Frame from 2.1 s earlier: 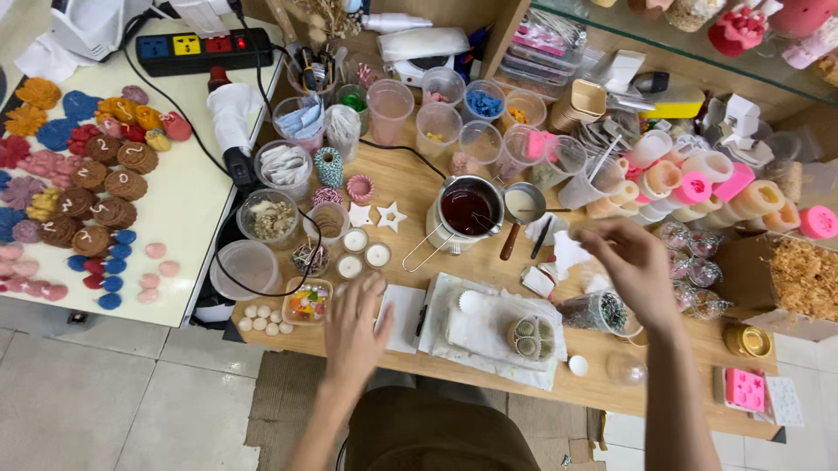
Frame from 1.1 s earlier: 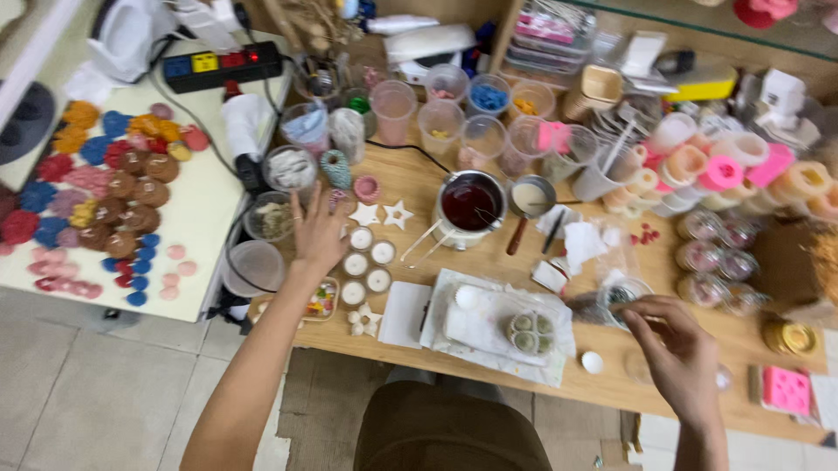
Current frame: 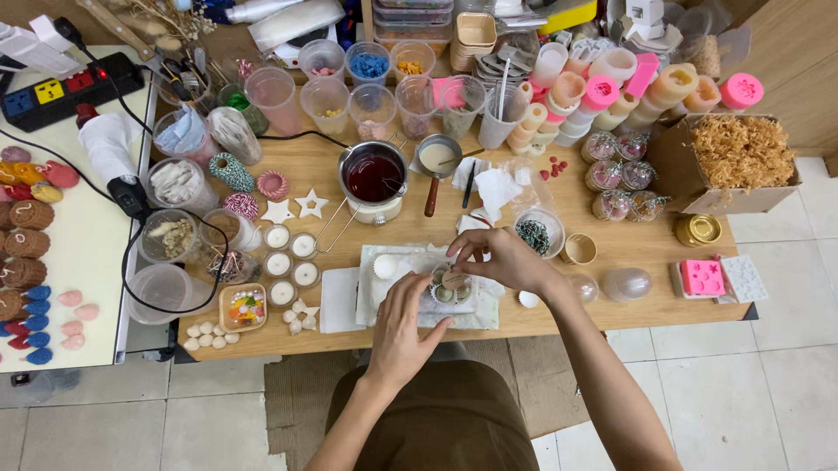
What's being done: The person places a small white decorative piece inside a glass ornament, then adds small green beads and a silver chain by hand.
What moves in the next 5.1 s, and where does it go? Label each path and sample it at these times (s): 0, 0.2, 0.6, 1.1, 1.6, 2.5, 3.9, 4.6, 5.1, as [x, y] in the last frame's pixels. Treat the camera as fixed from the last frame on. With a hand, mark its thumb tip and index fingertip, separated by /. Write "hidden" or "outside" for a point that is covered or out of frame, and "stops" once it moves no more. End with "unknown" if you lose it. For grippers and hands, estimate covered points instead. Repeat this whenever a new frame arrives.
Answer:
clear plastic dome lid: [581, 287] [581, 287] [581, 287] [571, 287] [583, 314] [451, 261] [451, 282] stops
left hand: [448, 319]/[428, 274] [449, 317]/[426, 273] [434, 324]/[411, 284] [441, 338]/[422, 297] [438, 328]/[411, 289] [441, 312]/[412, 267] [439, 304]/[425, 263] [441, 305]/[428, 263] [445, 309]/[433, 261]
right hand: [461, 269]/[453, 255] [459, 269]/[449, 254] [604, 268]/[606, 260] [565, 294]/[589, 271] [634, 308]/[580, 295] [429, 258]/[442, 239] [426, 303]/[436, 262] [428, 300]/[444, 261] [431, 302]/[452, 260]

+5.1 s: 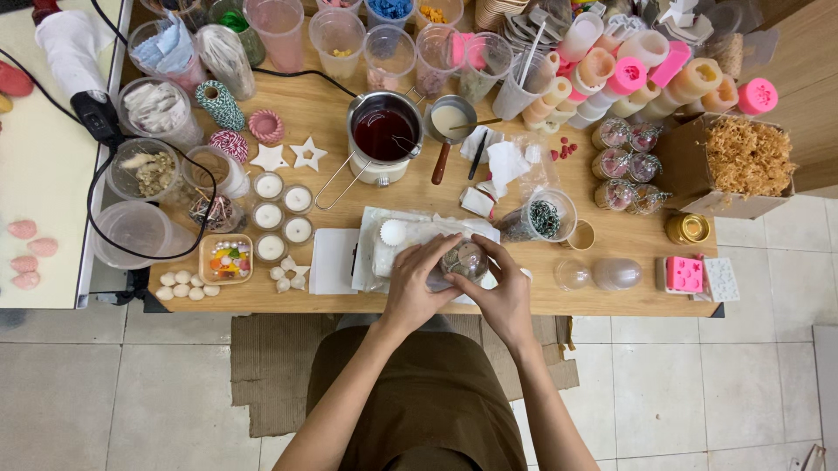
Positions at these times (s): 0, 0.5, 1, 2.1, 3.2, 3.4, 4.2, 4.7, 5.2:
right hand: [451, 278]/[475, 236] [506, 279]/[487, 261] [509, 278]/[483, 267] [512, 263]/[484, 267] [507, 234]/[470, 240] [508, 231]/[469, 241] [489, 232]/[471, 246] [485, 233]/[477, 248] [483, 228]/[475, 247]

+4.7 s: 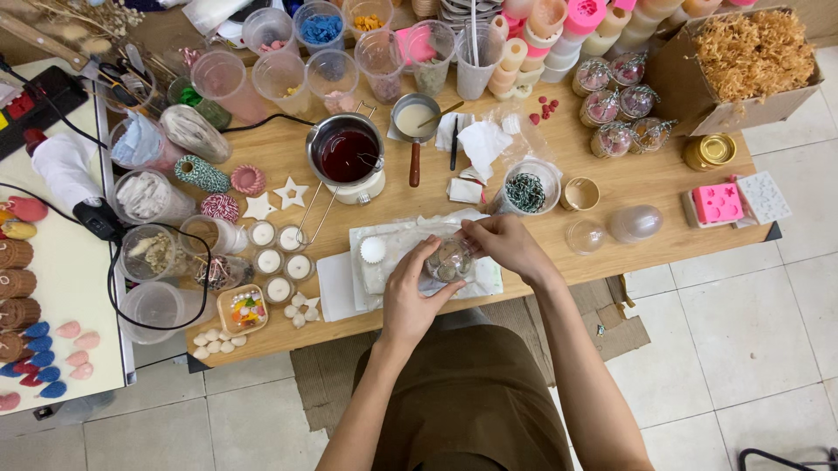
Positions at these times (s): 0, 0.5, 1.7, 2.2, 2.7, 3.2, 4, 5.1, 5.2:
left hand: [462, 283]/[437, 240] [462, 284]/[437, 239] [462, 281]/[440, 235] [462, 281]/[437, 236] [456, 282]/[431, 235] stops
right hand: [465, 224]/[464, 238] [462, 219]/[463, 238] [478, 247]/[471, 241] [476, 253]/[465, 236] [448, 279]/[456, 236] [461, 285]/[452, 235] [455, 276]/[438, 232] stops

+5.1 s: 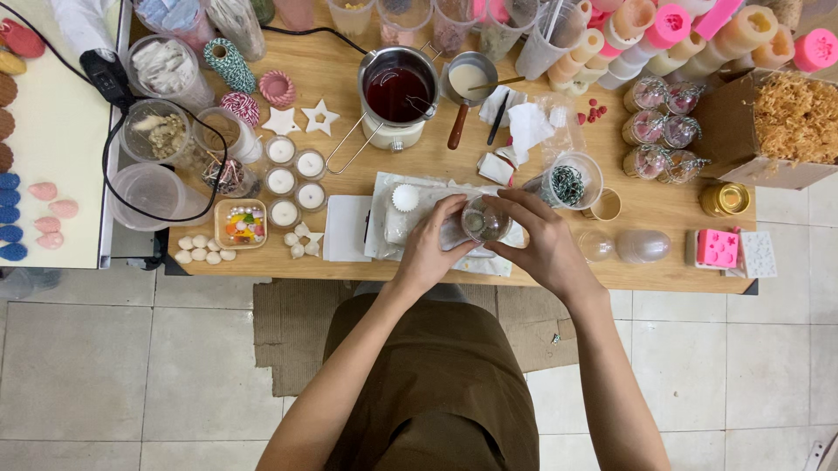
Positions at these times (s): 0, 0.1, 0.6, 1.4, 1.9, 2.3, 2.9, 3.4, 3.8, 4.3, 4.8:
small candle cup with green decorations: [482, 222] [481, 223] [482, 221] [485, 222] [492, 222] [491, 221] [502, 225] [494, 222] [484, 218] stops
clear plastic dome lid: [486, 218] [485, 219] [486, 217] [488, 218] [493, 219] [493, 217] [504, 223] [496, 220] [487, 215] stops
left hand: [478, 244]/[463, 196] [477, 244]/[464, 196] [478, 243]/[468, 197] [478, 247]/[466, 194] [497, 253]/[476, 179] [497, 247]/[484, 187] [522, 240]/[524, 185] [516, 243]/[499, 186] [482, 249]/[460, 174] [477, 246]/[457, 175] [478, 246]/[467, 179]
right hand: [488, 246]/[489, 197] [488, 245]/[489, 196] [487, 244]/[491, 194] [485, 243]/[486, 190] [494, 255]/[526, 189] [495, 251]/[527, 197] [515, 250]/[540, 196] [522, 247]/[521, 198] [483, 240]/[506, 193] [479, 239]/[493, 193] [479, 241]/[495, 193]

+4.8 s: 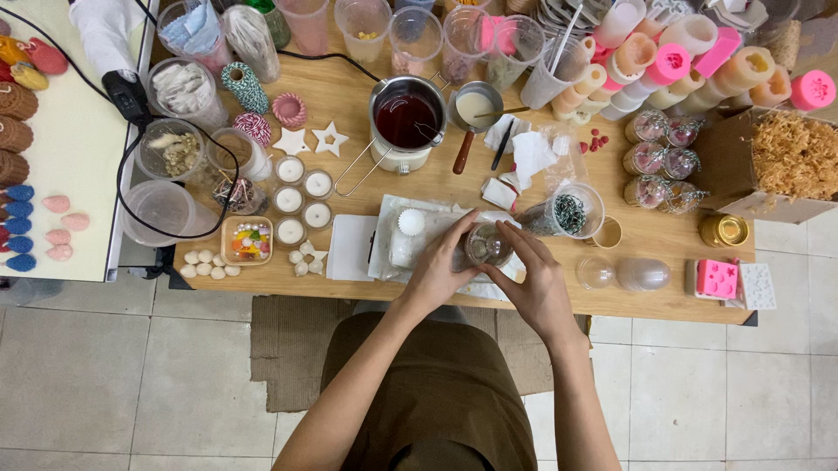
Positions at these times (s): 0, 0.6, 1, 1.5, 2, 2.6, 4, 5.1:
small candle cup with green decorations: [486, 246] [486, 245] [485, 246] [483, 247] [493, 246] [498, 242] [487, 228] [493, 243]
clear plastic dome lid: [488, 243] [488, 243] [487, 242] [487, 245] [497, 243] [496, 240] [490, 224] [497, 240]
right hand: [484, 269]/[501, 223] [485, 270]/[500, 222] [485, 269]/[502, 223] [506, 253]/[499, 222] [522, 243]/[520, 212] [509, 247]/[504, 235] [474, 241]/[483, 209] [534, 236]/[493, 208]

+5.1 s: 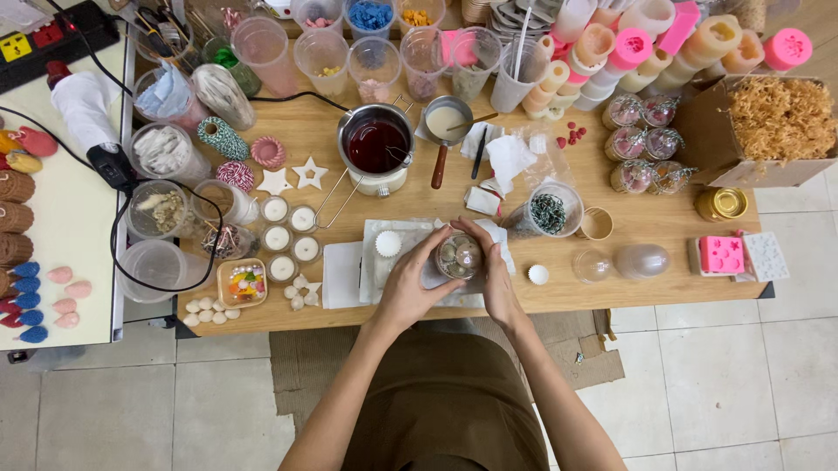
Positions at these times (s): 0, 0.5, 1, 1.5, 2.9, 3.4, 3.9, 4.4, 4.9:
piece of green and white twine: hidden hidden hidden [561, 213] [732, 235] [716, 232] [625, 240] [503, 303] [424, 358]
left hand: [463, 284]/[445, 226] [489, 278]/[480, 229] [495, 279]/[483, 229] [517, 251]/[518, 210] [536, 155]/[529, 170] [546, 229]/[576, 189] [604, 251]/[607, 249] [456, 304]/[457, 304] [442, 366]/[444, 362]
right hand: [499, 244]/[461, 222] [564, 231]/[558, 223] [530, 235]/[543, 225] [571, 213]/[568, 211] [777, 224]/[762, 218] [742, 228]/[726, 223] [649, 228]/[641, 223] [558, 312]/[550, 300] [445, 369]/[441, 351]

